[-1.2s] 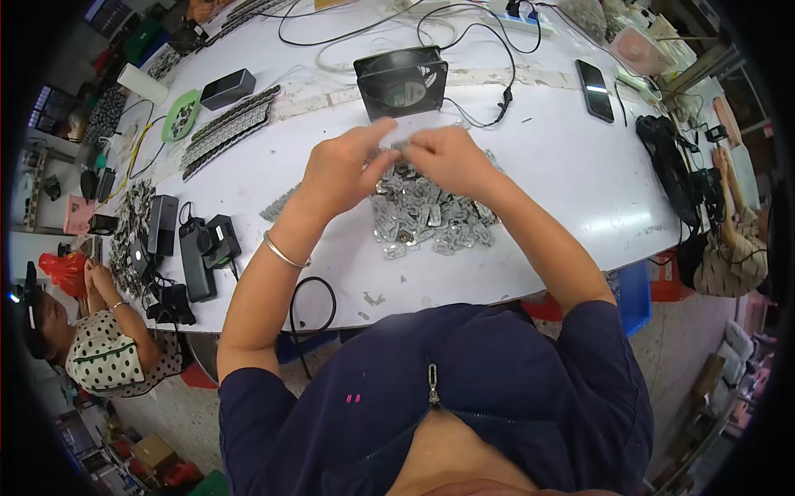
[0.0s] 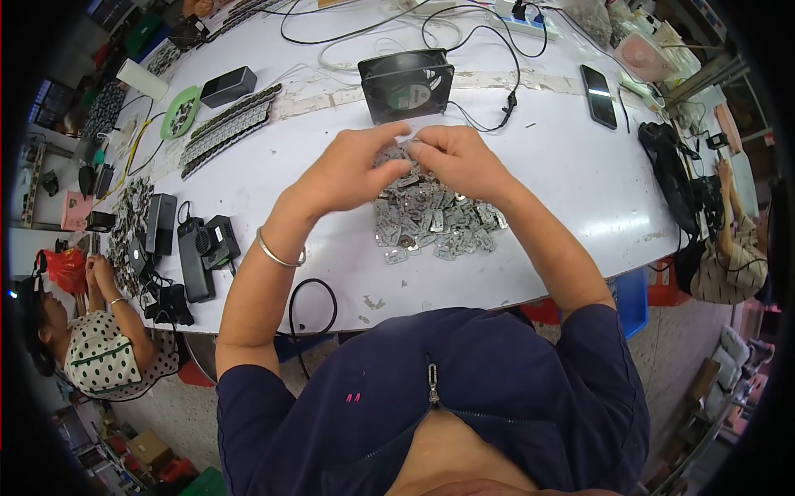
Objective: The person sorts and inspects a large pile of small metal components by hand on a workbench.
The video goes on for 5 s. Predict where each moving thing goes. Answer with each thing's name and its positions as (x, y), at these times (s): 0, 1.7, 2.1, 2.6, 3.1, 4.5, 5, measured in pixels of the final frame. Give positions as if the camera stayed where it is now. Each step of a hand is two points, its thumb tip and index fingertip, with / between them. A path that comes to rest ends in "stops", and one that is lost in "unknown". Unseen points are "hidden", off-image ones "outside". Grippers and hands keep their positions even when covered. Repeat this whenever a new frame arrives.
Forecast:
strip of small gray circuit boards: (393, 153) (283, 188) (291, 189) (284, 206) (385, 158) (279, 175) (280, 184)
small gray LED circuit board: hidden hidden hidden hidden hidden (392, 128) (379, 117)
left hand: (404, 169)/(408, 131) (373, 131)/(369, 116) (385, 136)/(383, 119) (403, 180)/(420, 130) (399, 179)/(414, 117) (375, 136)/(381, 118) (372, 134)/(368, 115)
right hand: (411, 150)/(419, 163) (380, 109)/(383, 124) (393, 116)/(397, 135) (416, 157)/(414, 160) (400, 153)/(403, 170) (393, 127)/(405, 147) (381, 115)/(384, 122)

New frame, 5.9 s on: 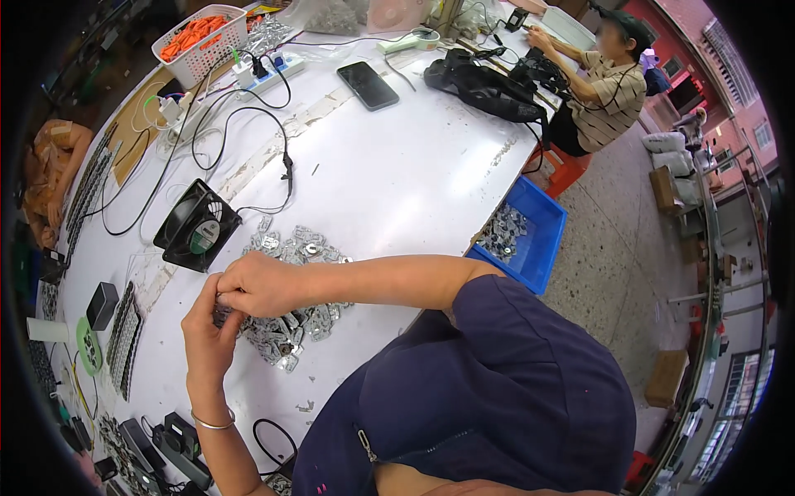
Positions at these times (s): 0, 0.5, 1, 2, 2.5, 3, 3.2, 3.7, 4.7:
strip of small gray circuit boards: (224, 312) (212, 309) (214, 303) (173, 362) (180, 368) (224, 306) (232, 299) (209, 373) (170, 352)
small gray LED circuit board: hidden hidden (221, 289) (193, 271) (208, 273) hidden hidden hidden hidden
small gray LED circuit board: hidden hidden hidden hidden hidden hidden hidden (223, 297) (208, 273)
left hand: (241, 313)/(223, 276) (223, 310)/(223, 303) (221, 305)/(226, 309) (190, 284)/(179, 271) (208, 290)/(199, 282) (242, 305)/(215, 260) (248, 304)/(224, 259) (232, 312)/(232, 325) (204, 286)/(196, 271)
right hand: (227, 303)/(240, 300) (221, 296)/(235, 292) (224, 290)/(247, 288) (190, 270)/(207, 268) (213, 276)/(232, 277) (232, 300)/(244, 300) (237, 297)/(251, 295) (226, 296)/(246, 292) (210, 271)/(232, 270)

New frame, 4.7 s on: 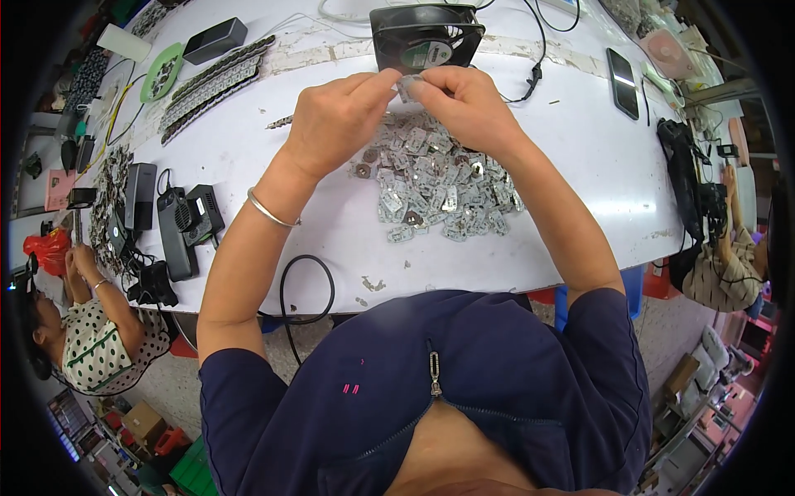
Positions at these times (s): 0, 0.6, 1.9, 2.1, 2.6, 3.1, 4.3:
strip of small gray circuit boards: (282, 123) (283, 132) (393, 121) (387, 108) (285, 123) (287, 127) (390, 109)
small gray LED circuit board: (406, 87) (393, 70) hidden hidden hidden hidden hidden
small gray LED circuit board: hidden hidden (416, 115) (420, 92) (409, 86) (393, 67) hidden
left hand: (388, 94)/(397, 74) (385, 88)/(380, 70) (403, 132)/(388, 149) (397, 119)/(397, 120) (388, 93)/(397, 74) (384, 82)/(380, 64) (411, 125)/(422, 79)
right hand: (412, 87)/(430, 105) (399, 69)/(411, 89) (422, 114)/(440, 132) (423, 100)/(432, 121) (411, 85)/(424, 103) (397, 64)/(409, 81) (416, 110)/(423, 118)

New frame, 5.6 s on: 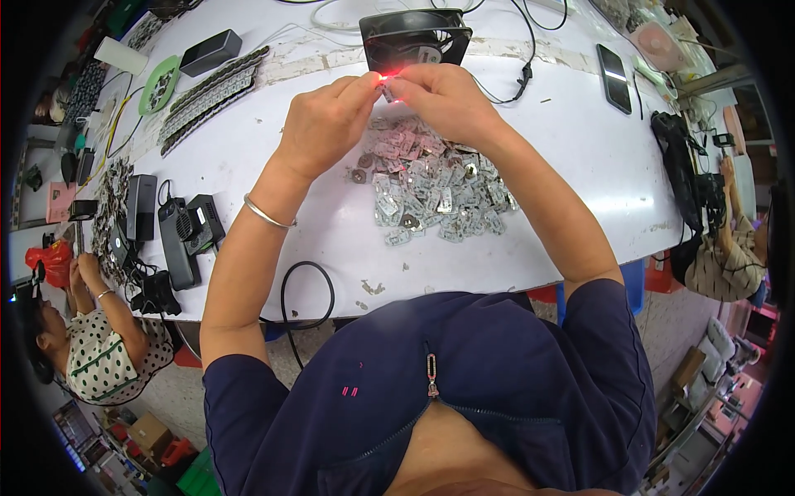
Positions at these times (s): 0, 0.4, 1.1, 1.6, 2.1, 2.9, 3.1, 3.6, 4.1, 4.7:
strip of small gray circuit boards: hidden hidden hidden hidden (409, 139) (393, 129) (384, 120) hidden hidden hidden
small gray LED circuit board: (388, 89) (379, 76) (378, 78) (402, 106) hidden hidden hidden hidden hidden hidden
small gray LED circuit board: hidden hidden hidden hidden hidden (411, 120) (409, 111) (399, 97) (384, 81) hidden
left hand: (371, 95)/(378, 77) (366, 93)/(360, 72) (370, 94)/(365, 74) (394, 120)/(392, 100) (430, 162)/(435, 109) (396, 144)/(382, 161) (389, 129)/(389, 132) (380, 102)/(386, 83) (377, 97)/(372, 77) (410, 152)/(419, 112)
right hand: (392, 84)/(401, 98) (382, 70)/(397, 87) (379, 72)/(390, 95) (407, 100)/(410, 120) (427, 138)/(427, 143) (416, 127)/(430, 143) (412, 111)/(422, 134) (405, 96)/(424, 114) (392, 75)/(403, 90) (442, 126)/(446, 137)

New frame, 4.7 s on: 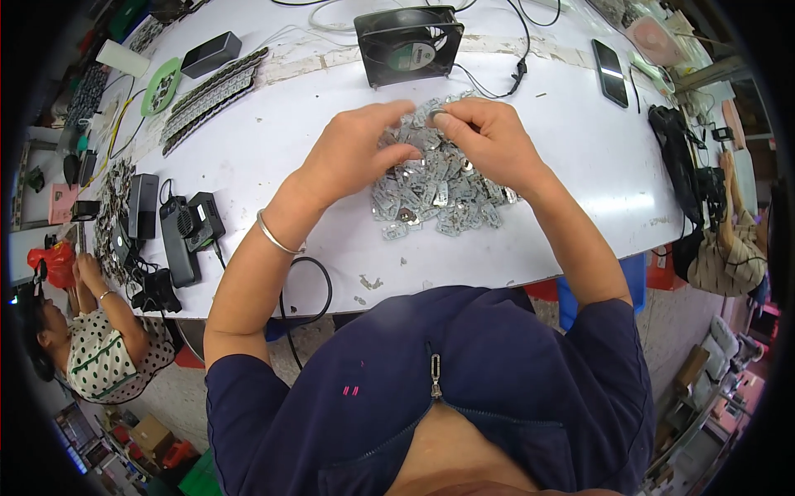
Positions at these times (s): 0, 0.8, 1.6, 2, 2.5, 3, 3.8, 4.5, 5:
small gray LED circuit board: hidden (410, 115) (405, 105) (400, 94) (385, 75) (414, 102) hidden hidden hidden
small gray LED circuit board: hidden hidden hidden hidden hidden hidden hidden (410, 104) (396, 85)
left hand: (406, 147)/(414, 108) (401, 135)/(385, 154) (387, 113)/(393, 92) (387, 99)/(390, 83) (380, 92)/(375, 76) (408, 126)/(403, 93) (407, 156)/(412, 95) (396, 120)/(382, 145) (379, 94)/(385, 72)
right hand: (437, 120)/(441, 131) (415, 116)/(428, 135) (412, 104)/(429, 121) (404, 91)/(416, 109) (389, 70)/(406, 91) (420, 99)/(433, 122) (397, 134)/(408, 146) (410, 112)/(432, 129) (404, 84)/(427, 101)

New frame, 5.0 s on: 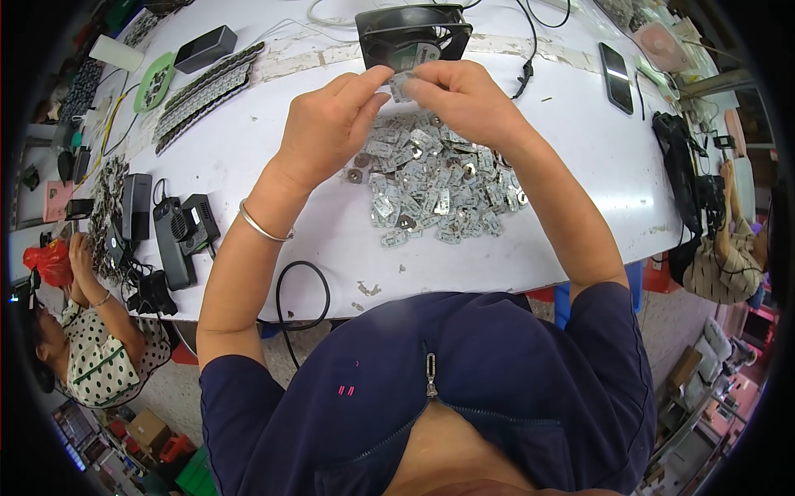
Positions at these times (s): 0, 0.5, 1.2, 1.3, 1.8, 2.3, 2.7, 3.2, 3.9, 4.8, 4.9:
strip of small gray circuit boards: hidden hidden hidden hidden hidden (401, 143) (420, 133) (415, 128) hidden hidden hidden
small gray LED circuit board: (400, 87) (386, 73) (379, 66) (380, 67) hidden hidden hidden hidden hidden hidden hidden
small gray LED circuit board: hidden hidden hidden hidden hidden hidden hidden (427, 126) (424, 100) (390, 74) (387, 73)
left hand: (381, 96)/(389, 73) (365, 84)/(372, 66) (367, 82)/(364, 59) (371, 83)/(367, 64) (411, 144)/(418, 120) (416, 164)/(433, 101) (423, 148)/(419, 140) (419, 144)/(401, 165) (402, 112)/(406, 88) (386, 91)/(381, 71) (381, 88)/(377, 70)
right hand: (408, 86)/(432, 105) (393, 74)/(406, 89) (382, 61)/(395, 80) (380, 63)/(387, 77) (438, 134)/(442, 141) (414, 151)/(421, 158) (439, 138)/(453, 152) (428, 132)/(435, 152) (427, 102)/(439, 123) (400, 73)/(403, 83) (398, 73)/(398, 79)

